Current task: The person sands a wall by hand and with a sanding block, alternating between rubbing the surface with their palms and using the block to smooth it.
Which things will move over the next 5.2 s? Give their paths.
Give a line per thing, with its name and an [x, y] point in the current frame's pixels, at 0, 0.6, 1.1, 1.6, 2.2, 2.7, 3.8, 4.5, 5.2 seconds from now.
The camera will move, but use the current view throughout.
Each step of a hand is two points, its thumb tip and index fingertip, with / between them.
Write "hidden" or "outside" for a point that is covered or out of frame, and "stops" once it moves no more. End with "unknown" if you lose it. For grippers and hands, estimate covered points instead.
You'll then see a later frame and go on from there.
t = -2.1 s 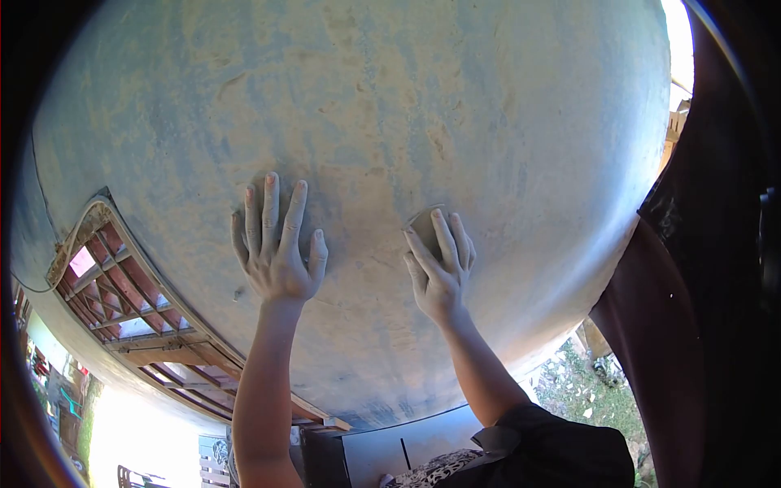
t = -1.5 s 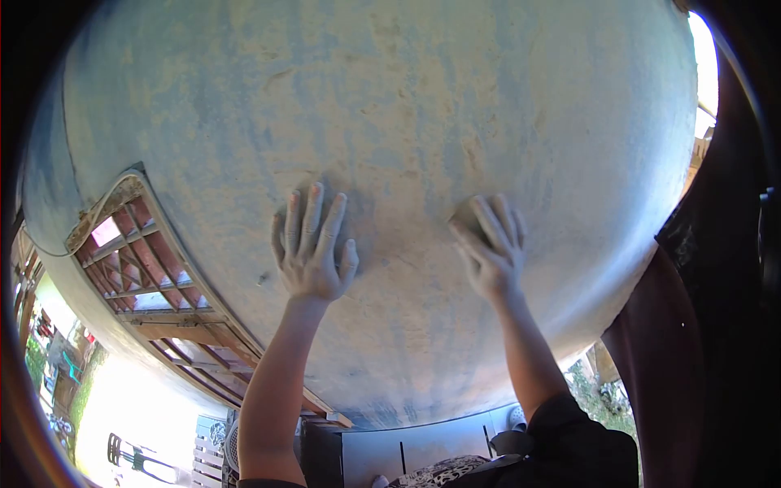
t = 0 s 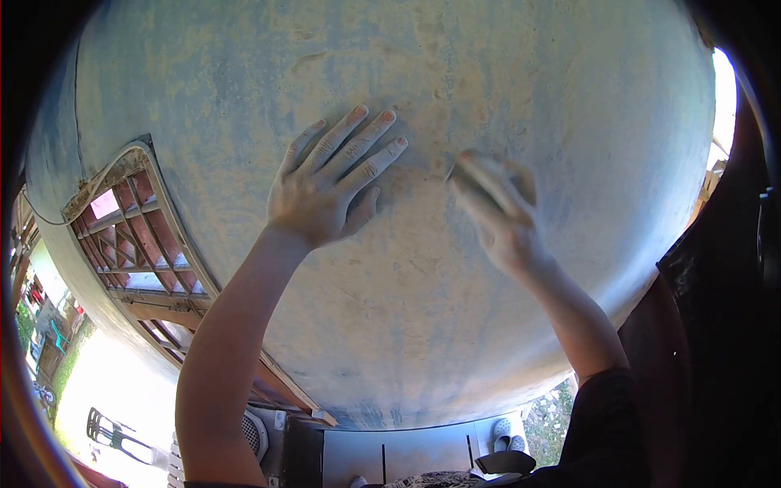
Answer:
folded sandpaper piece: [467, 178] [453, 235] [468, 179] [470, 162] [452, 228] [466, 200] [466, 209] [474, 184] [478, 181]
left hand: [369, 185]/[404, 144] [365, 184]/[403, 146] [361, 189]/[399, 153] [360, 189]/[395, 155] [359, 192]/[394, 155] [356, 201]/[392, 163] [360, 198]/[392, 164] [356, 201]/[385, 167] [357, 208]/[380, 172]
right hand: [466, 197]/[451, 185] [453, 252]/[434, 245] [476, 194]/[450, 186] [476, 186]/[456, 179] [467, 235]/[442, 234] [479, 216]/[452, 211] [458, 236]/[449, 213] [469, 213]/[457, 192] [464, 209]/[459, 188]

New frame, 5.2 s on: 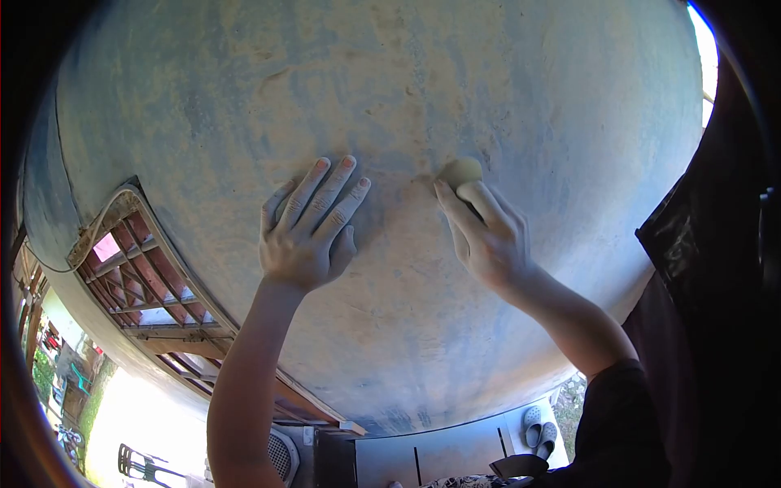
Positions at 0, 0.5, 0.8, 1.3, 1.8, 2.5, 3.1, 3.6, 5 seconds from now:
folded sandpaper piece: [460, 177] [461, 181] [467, 204] [460, 221] [464, 206] [458, 234] [512, 200] [488, 219] [448, 208]
left hand: [342, 222]/[359, 183] [338, 220]/[361, 186] [341, 222]/[358, 183] [349, 233]/[353, 187] [377, 277]/[366, 240] [374, 287]/[363, 254] [368, 296]/[361, 266] [370, 297]/[361, 266] [368, 270]/[353, 234]
right hand: [450, 208]/[441, 188] [440, 211]/[434, 185] [453, 231]/[447, 203] [442, 248]/[434, 218] [448, 234]/[441, 205] [452, 255]/[446, 232] [487, 228]/[485, 207] [482, 239]/[474, 221] [430, 235]/[426, 205]

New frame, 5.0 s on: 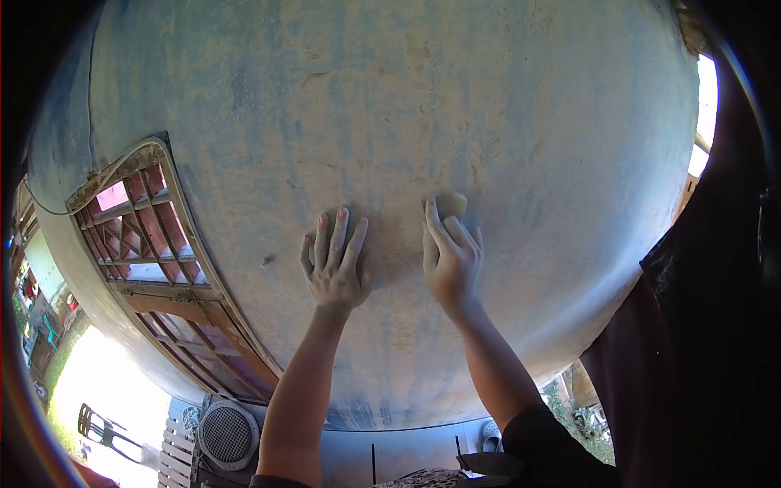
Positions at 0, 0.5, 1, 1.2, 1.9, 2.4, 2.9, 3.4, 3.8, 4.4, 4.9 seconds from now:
folded sandpaper piece: [448, 207] [446, 203] [454, 201] [455, 239] [455, 205] [473, 186] [421, 216] [396, 208] [361, 122] [292, 156] [301, 132]
left hand: [366, 253]/[359, 219] [364, 254]/[357, 220] [360, 253]/[360, 220] [361, 254]/[360, 222] [365, 262]/[358, 229] [361, 272]/[359, 242] [357, 285]/[358, 261] [326, 273]/[338, 248] [290, 240]/[295, 212] [284, 246]/[291, 223] [276, 266]/[286, 260]
right hand: [428, 229]/[429, 201] [424, 225]/[426, 194] [434, 223]/[437, 192] [442, 260]/[439, 233] [440, 228]/[437, 197] [466, 212]/[458, 193] [440, 228]/[416, 218] [425, 209]/[382, 215] [365, 151]/[348, 118] [297, 186]/[280, 155] [304, 160]/[289, 127]

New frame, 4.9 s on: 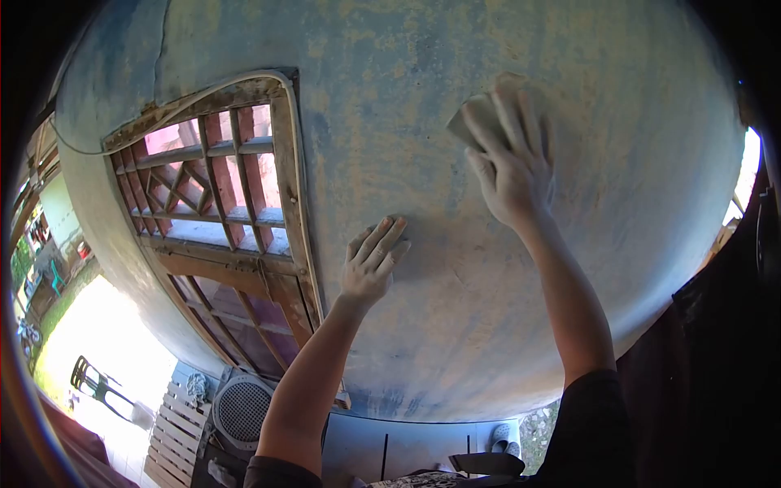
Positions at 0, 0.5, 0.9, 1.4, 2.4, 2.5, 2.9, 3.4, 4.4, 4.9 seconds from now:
folded sandpaper piece: [473, 122] [452, 197] [383, 176] hidden hidden hidden hidden hidden [393, 136] [375, 132]
left hand: [387, 247]/[403, 243] [451, 216]/[427, 187] [394, 184]/[391, 183] [395, 117]/[386, 74] [397, 138]/[376, 99] [418, 136]/[402, 91] [414, 151]/[406, 106] [449, 152]/[458, 109] [396, 166]/[407, 126] [381, 160]/[378, 115]
right hand: [467, 149]/[464, 113] [461, 198]/[447, 191] [523, 140]/[521, 97] unknown

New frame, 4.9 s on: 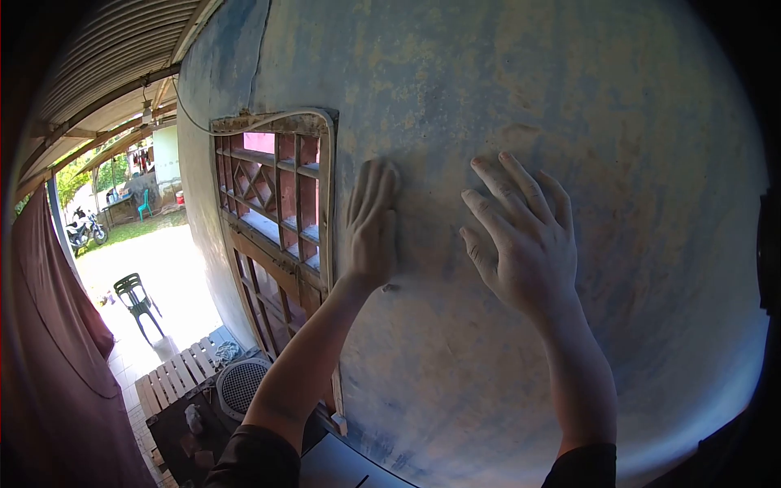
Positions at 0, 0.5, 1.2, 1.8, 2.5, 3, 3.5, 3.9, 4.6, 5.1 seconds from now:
folded sandpaper piece: [386, 181] [392, 241] [307, 382] [304, 363] [320, 344] [337, 219] hidden hidden hidden hidden
left hand: [388, 208]/[390, 165] [393, 258]/[405, 225] [305, 370]/[316, 376] [294, 356]/[299, 358] [299, 347]/[322, 321] [341, 223]/[343, 203] [417, 225]/[430, 188] [423, 184]/[438, 146] [381, 158]/[386, 120] [387, 187]/[391, 152]
right hand: [473, 230]/[477, 199] [479, 230]/[485, 204] [305, 385]/[311, 395] [314, 367]/[315, 377] [338, 340]/[334, 367] [486, 221]/[502, 202] [463, 152]/[478, 102] [471, 158]/[480, 113] [485, 174]/[490, 158] [482, 176]/[491, 168]

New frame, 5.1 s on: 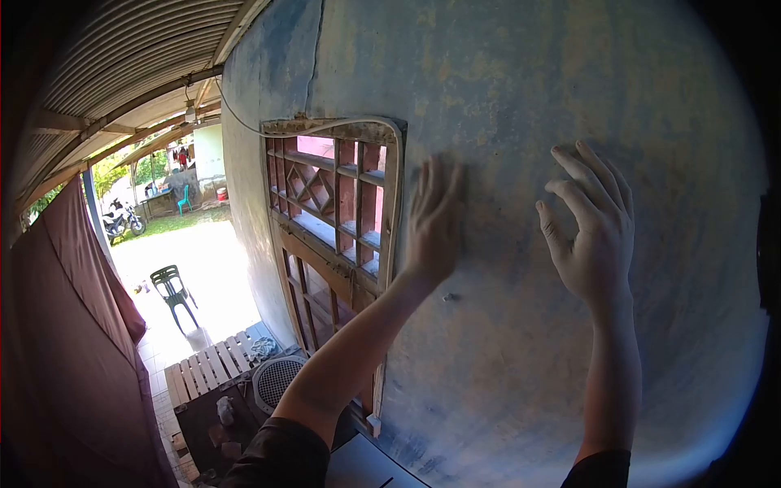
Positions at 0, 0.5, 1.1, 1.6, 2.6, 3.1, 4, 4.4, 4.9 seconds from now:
folded sandpaper piece: hidden [423, 190] hidden hidden hidden hidden hidden hidden [463, 179]
left hand: [456, 202]/[461, 167] [455, 205]/[457, 170] [443, 169]/[439, 134] [457, 190]/[450, 158] [518, 202]/[530, 168] [509, 176]/[535, 142] [477, 185]/[489, 149] [465, 175]/[465, 140] [496, 207]/[510, 169]
right hand: [551, 199]/[559, 192] [542, 206]/[550, 199] [540, 209]/[549, 199] [535, 216]/[545, 206] [573, 225]/[567, 185] [599, 208]/[602, 154] [646, 200]/[652, 156] [646, 199]/[652, 157] [639, 203]/[649, 165]

